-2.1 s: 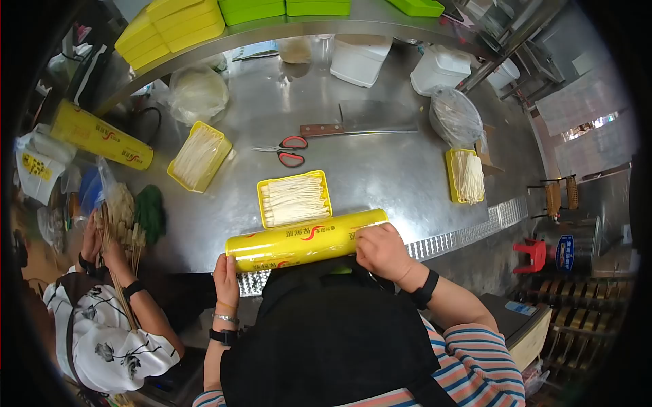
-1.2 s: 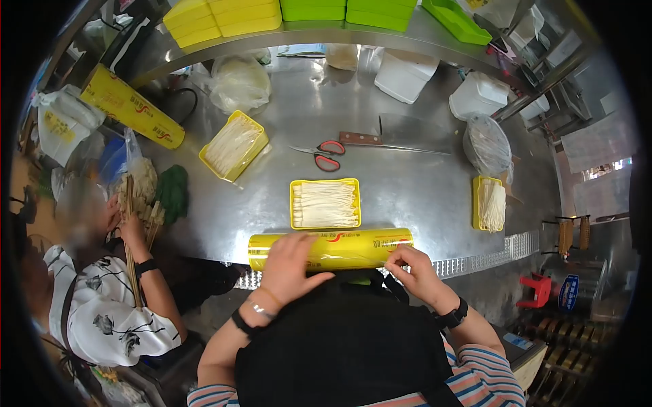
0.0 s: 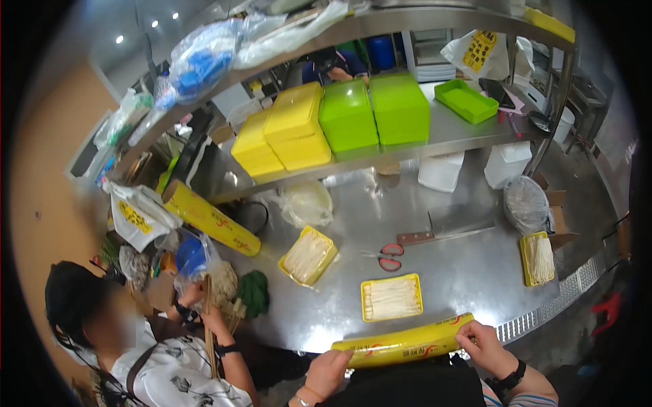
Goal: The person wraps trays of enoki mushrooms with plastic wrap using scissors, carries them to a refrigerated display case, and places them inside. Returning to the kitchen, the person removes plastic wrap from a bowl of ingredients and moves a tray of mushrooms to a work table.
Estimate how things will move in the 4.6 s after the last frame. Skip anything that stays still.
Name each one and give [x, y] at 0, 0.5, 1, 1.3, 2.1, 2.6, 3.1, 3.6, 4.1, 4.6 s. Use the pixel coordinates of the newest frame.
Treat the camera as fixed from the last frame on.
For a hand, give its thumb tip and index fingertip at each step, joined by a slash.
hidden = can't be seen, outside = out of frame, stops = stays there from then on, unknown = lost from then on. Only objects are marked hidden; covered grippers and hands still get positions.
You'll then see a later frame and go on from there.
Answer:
yellow plastic wrap roll: [403, 343] [400, 347] [396, 336] [399, 330] [452, 333] stops
yellow tray of enoki mushrooms: [391, 297] [391, 297] [391, 297] [391, 297] [391, 297] [391, 297] [391, 297] [392, 293] [401, 317] [403, 343]
left hand: [345, 359]/[349, 352] [330, 354]/[332, 351] [324, 337]/[327, 336] [336, 303]/[332, 297] [358, 265]/[356, 270] [362, 272]/[361, 271] [360, 281]/[368, 284] [362, 277]/[367, 284] [366, 289]/[380, 293] [381, 313]/[385, 309]
right hand: [457, 336]/[461, 335] [459, 339]/[463, 337] [461, 326]/[464, 324] [452, 295]/[456, 286] [423, 241]/[423, 243] [414, 263]/[415, 262] [417, 269]/[415, 268] [410, 265]/[410, 271] [432, 283]/[425, 293] [439, 305]/[436, 318]

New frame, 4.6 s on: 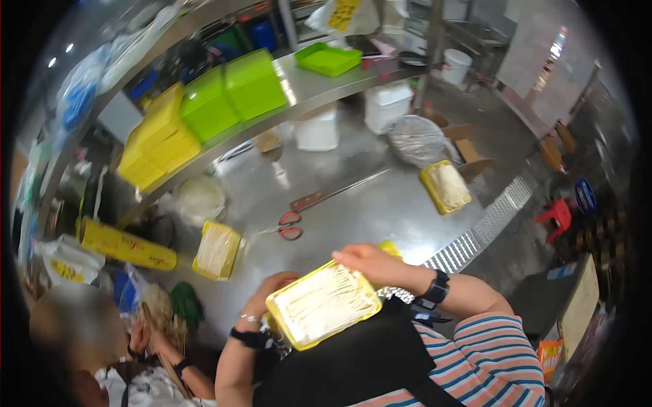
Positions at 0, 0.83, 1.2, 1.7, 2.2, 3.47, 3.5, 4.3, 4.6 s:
left hand: [294, 281]/[298, 277] [306, 284]/[319, 273] [306, 286]/[319, 275] [306, 286]/[318, 274] [303, 287]/[315, 273] [306, 285]/[318, 273] stops
right hand: [334, 254]/[341, 269] [355, 276]/[348, 261] [352, 249]/[349, 246] [337, 236]/[339, 248] [347, 252]/[344, 260] [363, 239]/[364, 247] [363, 237]/[364, 244] [333, 242]/[335, 250] [309, 266]/[300, 276]

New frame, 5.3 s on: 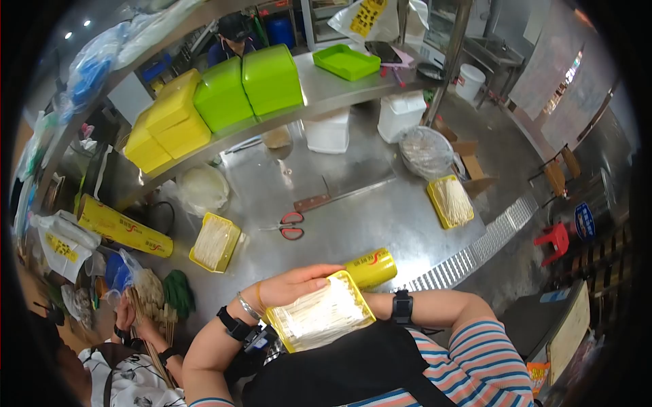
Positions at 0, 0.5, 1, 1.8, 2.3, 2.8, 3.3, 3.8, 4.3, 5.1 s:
yellow tray of enoki mushrooms: [321, 312] [324, 314] [317, 311] [312, 310] [313, 309] [314, 309] [312, 310] [312, 310] [316, 308] [309, 306]
left hand: [328, 279]/[345, 268] [330, 272]/[336, 264] [246, 272]/[249, 257] [249, 291]/[249, 292] [261, 295]/[270, 287] [263, 289]/[269, 286] [237, 287]/[238, 288] [225, 290]/[246, 283] [247, 308]/[252, 314] [236, 292]/[243, 297]
right hand: [318, 283]/[300, 292] [327, 261]/[331, 261] [315, 274]/[316, 278] [311, 274]/[312, 276] stops

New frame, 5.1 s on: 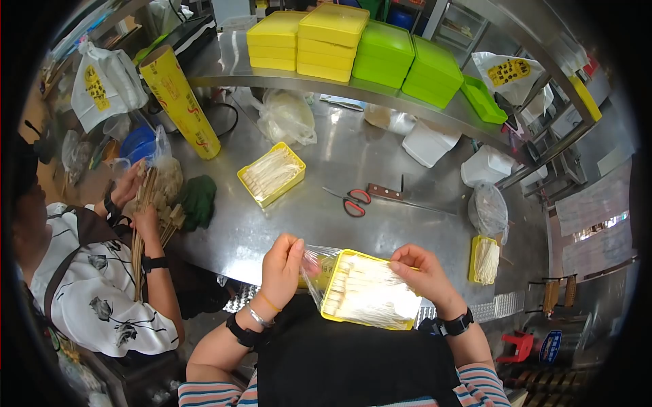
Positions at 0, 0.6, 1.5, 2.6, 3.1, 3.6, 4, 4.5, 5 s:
yellow tray of enoki mushrooms: [371, 290] [370, 291] [374, 292] [355, 277] [357, 239] [374, 212] [377, 211] [378, 209] [383, 205]
red-handled scissors: [349, 200] [349, 200] [349, 200] [351, 198] [444, 205] [467, 258] [429, 263] [394, 270] [331, 263]
left hand: [302, 241]/[304, 249] [337, 246]/[334, 251] [316, 236]/[315, 227] [319, 259]/[326, 255] [318, 216]/[329, 217] [334, 176]/[349, 182] [340, 173]/[354, 181] [339, 171]/[353, 179] [337, 168]/[355, 175]
right hand: [392, 264]/[393, 262] [398, 268]/[397, 266] [397, 263]/[395, 262] [350, 201]/[354, 191] [443, 215]/[438, 201] [461, 275]/[469, 254] [437, 272]/[435, 258] [401, 277]/[397, 261] [335, 270]/[334, 249]

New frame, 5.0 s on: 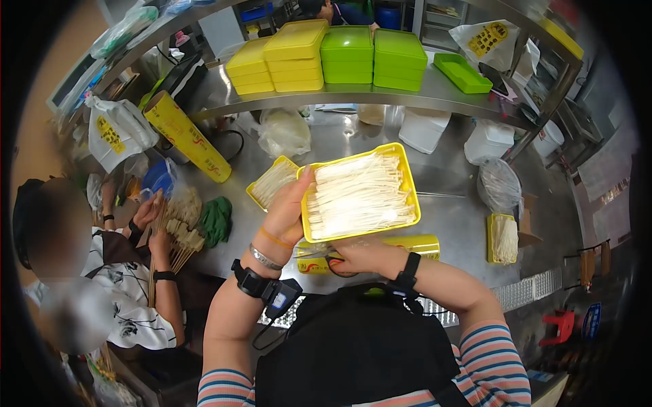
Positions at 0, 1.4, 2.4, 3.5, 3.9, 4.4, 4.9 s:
yellow tray of enoki mushrooms: [359, 192] [306, 197] [331, 296] [352, 265] [372, 238] [393, 214] [393, 268]
red-handled scissors: [325, 255] [370, 215] stops
left hand: [307, 166]/[329, 170] [259, 178]/[287, 178] [303, 252]/[310, 248] [322, 233]/[332, 230] [317, 204]/[343, 197] [335, 234]/[339, 233] [319, 239]/[323, 234]
right hand: [332, 262]/[329, 243] [381, 234]/[378, 228] [355, 263]/[349, 263] [381, 228]/[382, 226] [402, 211]/[398, 226] [422, 186]/[411, 206] [412, 226]/[407, 242]

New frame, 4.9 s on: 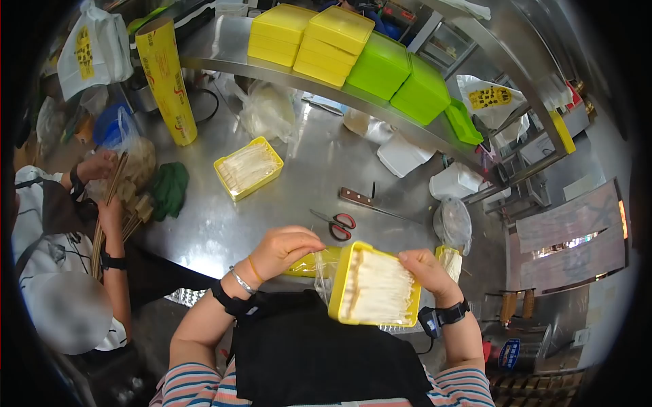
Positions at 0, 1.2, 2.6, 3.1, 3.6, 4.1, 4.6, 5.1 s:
yellow tray of enoki mushrooms: [376, 285] [368, 278] [335, 273] [249, 159] stops
left hand: [314, 247]/[320, 244] [344, 231]/[350, 220] [298, 247]/[304, 244] [215, 158]/[223, 160] [216, 155]/[223, 159] [215, 156]/[223, 159] [208, 150]/[204, 151] [282, 245]/[283, 241]
right hand: [402, 251]/[391, 264] [405, 261]/[392, 267] [392, 247]/[382, 250] [392, 272]/[385, 275] [395, 284]/[389, 287] [391, 287]/[385, 290] [391, 288]/[386, 290] [398, 279]/[395, 276]

